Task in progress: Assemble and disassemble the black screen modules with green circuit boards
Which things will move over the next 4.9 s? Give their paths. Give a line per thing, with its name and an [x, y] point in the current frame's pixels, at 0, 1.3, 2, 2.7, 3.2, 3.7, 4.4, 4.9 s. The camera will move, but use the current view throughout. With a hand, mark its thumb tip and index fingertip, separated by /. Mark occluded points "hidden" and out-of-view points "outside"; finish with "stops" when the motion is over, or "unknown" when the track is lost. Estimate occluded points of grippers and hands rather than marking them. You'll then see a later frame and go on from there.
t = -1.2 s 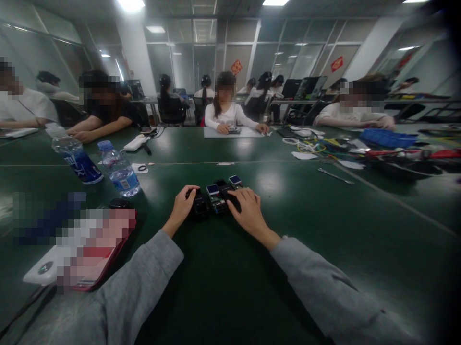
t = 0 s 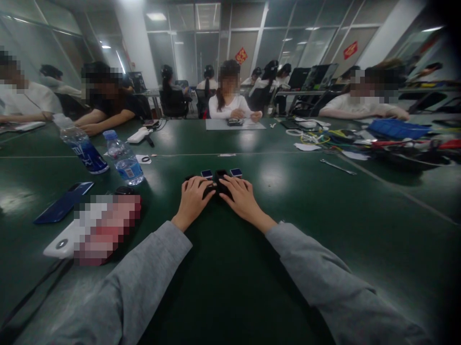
left hand: [213, 191]/[212, 183] [215, 193]/[217, 188] [217, 193]/[214, 188] [217, 192]/[213, 188] [217, 192]/[213, 187] [205, 181]/[205, 185] [199, 178]/[201, 186] [195, 176]/[200, 185]
right hand: [223, 194]/[220, 181] [225, 194]/[221, 183] [224, 195]/[221, 181] [225, 194]/[222, 185] [227, 192]/[225, 185] [232, 187]/[228, 185] [224, 192]/[223, 184] [227, 189]/[223, 184]

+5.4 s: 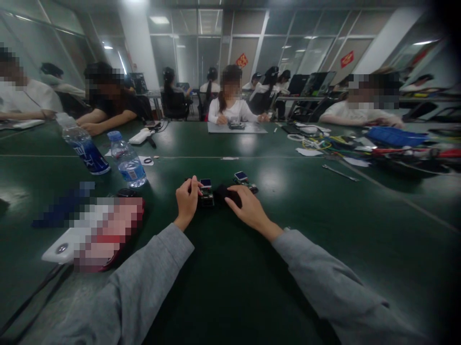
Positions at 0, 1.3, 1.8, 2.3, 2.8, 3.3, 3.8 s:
black plastic case: [227, 196] [233, 200] [333, 245] [410, 246] stops
left hand: [196, 178]/[201, 188] [176, 180]/[178, 190] [180, 180]/[183, 188] stops
right hand: [229, 199]/[228, 189] [233, 206]/[237, 189] [338, 256]/[338, 231] [321, 220]/[334, 199] [243, 190]/[242, 177] [242, 188]/[242, 179] [246, 185]/[243, 182]

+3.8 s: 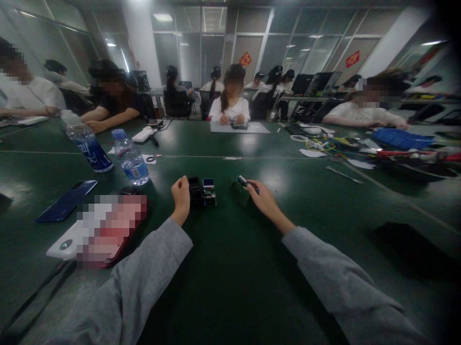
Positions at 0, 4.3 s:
black plastic case: [413, 249] [311, 202]
green circuit board with small screen: [243, 187] [313, 194]
right hand: [249, 185]/[246, 182] [309, 205]/[322, 195]

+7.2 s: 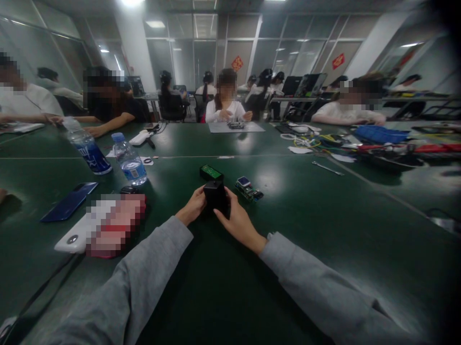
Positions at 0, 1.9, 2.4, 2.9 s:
black plastic case: [216, 198] [398, 237] stops
left hand: [215, 188]/[216, 188] [206, 193]/[210, 189] stops

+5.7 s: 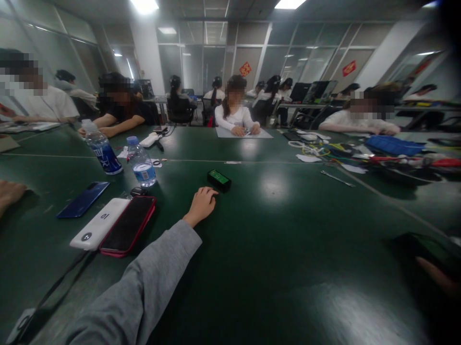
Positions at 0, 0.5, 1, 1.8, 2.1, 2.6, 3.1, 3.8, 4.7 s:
black plastic case: hidden [248, 215] [211, 204] stops
green circuit board with small screen: hidden [246, 210] [212, 199] stops
left hand: [215, 199]/[218, 194] [212, 188]/[216, 188] [211, 189]/[214, 185] stops

